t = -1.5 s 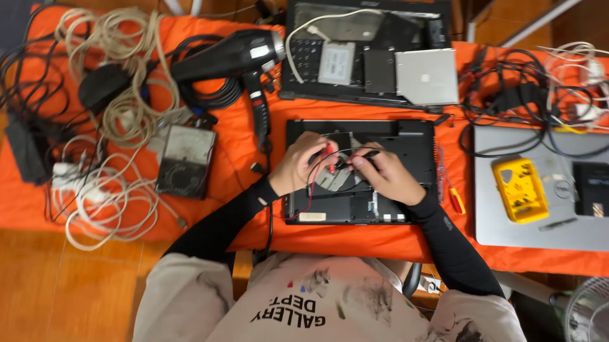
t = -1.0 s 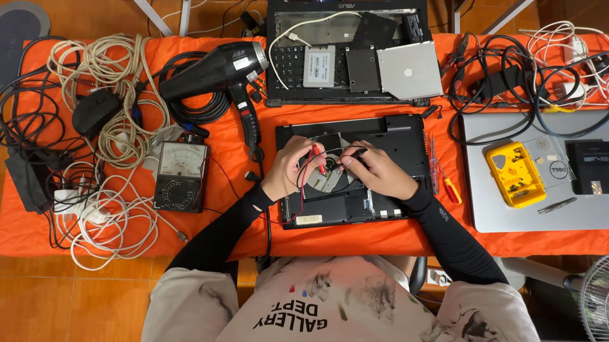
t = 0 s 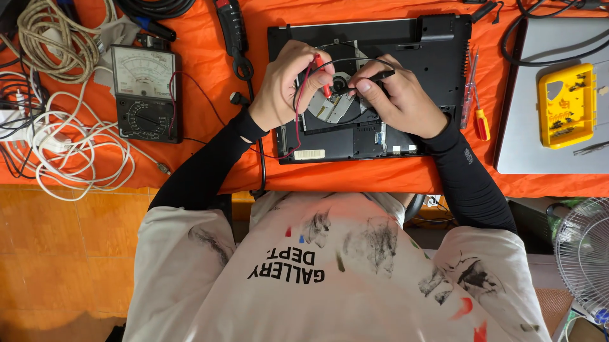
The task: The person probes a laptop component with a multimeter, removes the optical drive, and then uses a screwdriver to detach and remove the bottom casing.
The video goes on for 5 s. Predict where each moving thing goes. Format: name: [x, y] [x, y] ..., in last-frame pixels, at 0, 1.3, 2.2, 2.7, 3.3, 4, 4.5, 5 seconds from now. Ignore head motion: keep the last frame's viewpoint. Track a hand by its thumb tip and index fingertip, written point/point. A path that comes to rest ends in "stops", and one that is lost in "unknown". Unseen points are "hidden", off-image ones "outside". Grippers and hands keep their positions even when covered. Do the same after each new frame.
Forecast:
open-faced laptop optical drive: [335, 85] [335, 85] [331, 92] [333, 93] [330, 85] [346, 79] [347, 90] [327, 78]
red multimeter probe: [322, 75] [347, 93] [41, 69] [91, 95] stops
black multimeter probe: [373, 79] [362, 96] [41, 53] [93, 74] stops
left hand: [332, 74]/[327, 70] [359, 102]/[367, 78] outside [38, 77]/outside outside [299, 37]/outside [321, 74]/[356, 75] [295, 55]/[344, 51]
right hand: [358, 86]/[357, 87] [353, 104]/[349, 76] [350, 98]/[346, 62] [348, 107]/[349, 60] [327, 141]/[350, 43] [343, 135]/[362, 40] [333, 144]/[364, 51] [332, 134]/[362, 51]

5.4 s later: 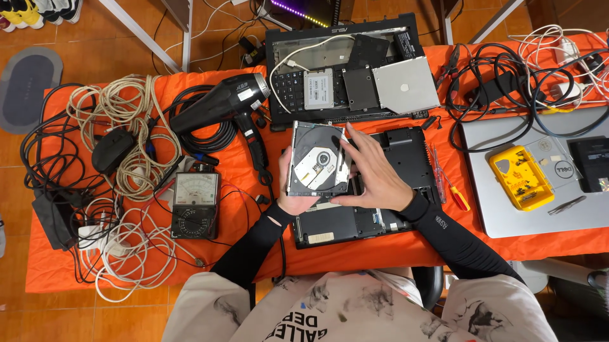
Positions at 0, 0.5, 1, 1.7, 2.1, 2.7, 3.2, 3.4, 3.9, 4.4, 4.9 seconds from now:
open-faced laptop optical drive: [319, 160] [314, 156] [317, 153] [321, 144] [324, 148] [327, 152] [327, 154] [328, 154] stops
left hand: [288, 146]/[327, 138] [281, 143]/[326, 134] [283, 143]/[321, 135] [289, 146]/[322, 137] [300, 155]/[320, 134] [304, 157]/[325, 139] [305, 158]/[325, 140] [306, 159]/[327, 141] [307, 161]/[326, 138] stops
right hand: [334, 200]/[342, 138] [335, 198]/[343, 140] [340, 193]/[348, 140] [342, 177]/[341, 147] [342, 179]/[338, 151] [346, 174]/[342, 155] [346, 176]/[339, 159] [347, 171]/[344, 154] [346, 175]/[339, 156] [348, 171]/[344, 148] [348, 174]/[340, 151]

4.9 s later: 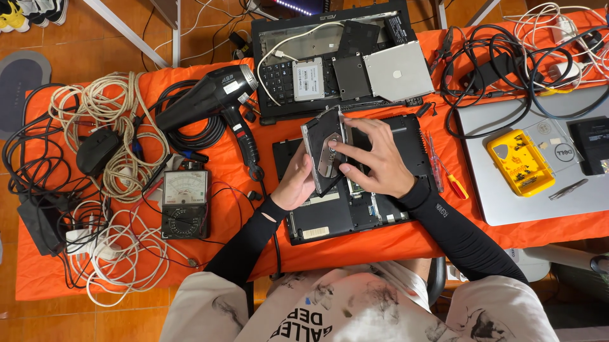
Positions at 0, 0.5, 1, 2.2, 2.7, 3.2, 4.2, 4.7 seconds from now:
left hand: [305, 155]/[323, 131] [303, 155]/[321, 130] [301, 156]/[322, 133] [298, 155]/[319, 133] [298, 157]/[319, 136] [296, 156]/[317, 135] [294, 149]/[322, 138] [293, 148]/[325, 141]

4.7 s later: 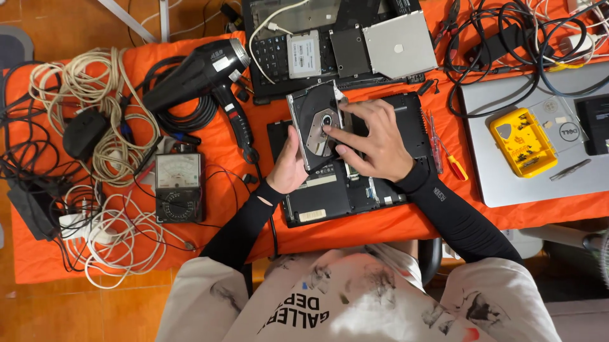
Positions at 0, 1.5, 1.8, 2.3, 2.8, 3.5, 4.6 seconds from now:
left hand: [289, 128]/[323, 120] [286, 127]/[321, 119] [286, 128]/[321, 119] [288, 127]/[323, 117] [288, 124]/[322, 117] [328, 139]/[322, 117] [319, 135]/[314, 121]
right hand: [340, 148]/[331, 129] [348, 142]/[341, 127] [344, 142]/[335, 128] [348, 141]/[340, 125] [350, 140]/[347, 123] [352, 125]/[346, 121] [343, 140]/[347, 131]

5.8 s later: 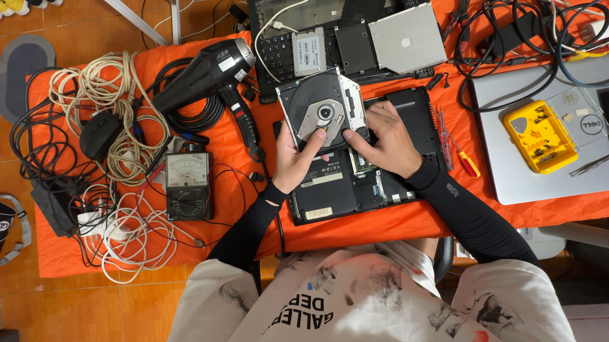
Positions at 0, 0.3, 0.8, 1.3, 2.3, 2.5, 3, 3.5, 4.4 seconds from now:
right hand: [347, 135]/[352, 126] [351, 131]/[352, 115] [350, 130]/[355, 113] [349, 131]/[355, 118] [345, 135]/[359, 126] stops

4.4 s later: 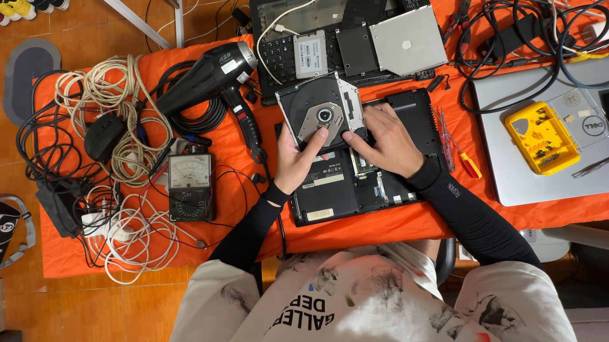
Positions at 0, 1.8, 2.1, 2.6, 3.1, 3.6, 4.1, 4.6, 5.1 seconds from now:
left hand: [323, 132]/[315, 112] [322, 132]/[315, 112] [322, 132]/[314, 113] [319, 130]/[311, 113] [321, 138]/[316, 111] [330, 143]/[327, 116] [332, 144]/[329, 117] [330, 141]/[327, 118] [327, 139]/[324, 116]
right hand: [345, 137]/[358, 126] [346, 136]/[358, 125] [346, 136]/[359, 126] [348, 133]/[359, 117] [347, 132]/[346, 101] [345, 134]/[340, 111] [347, 131]/[344, 107] [351, 127]/[347, 106] [348, 130]/[345, 112]

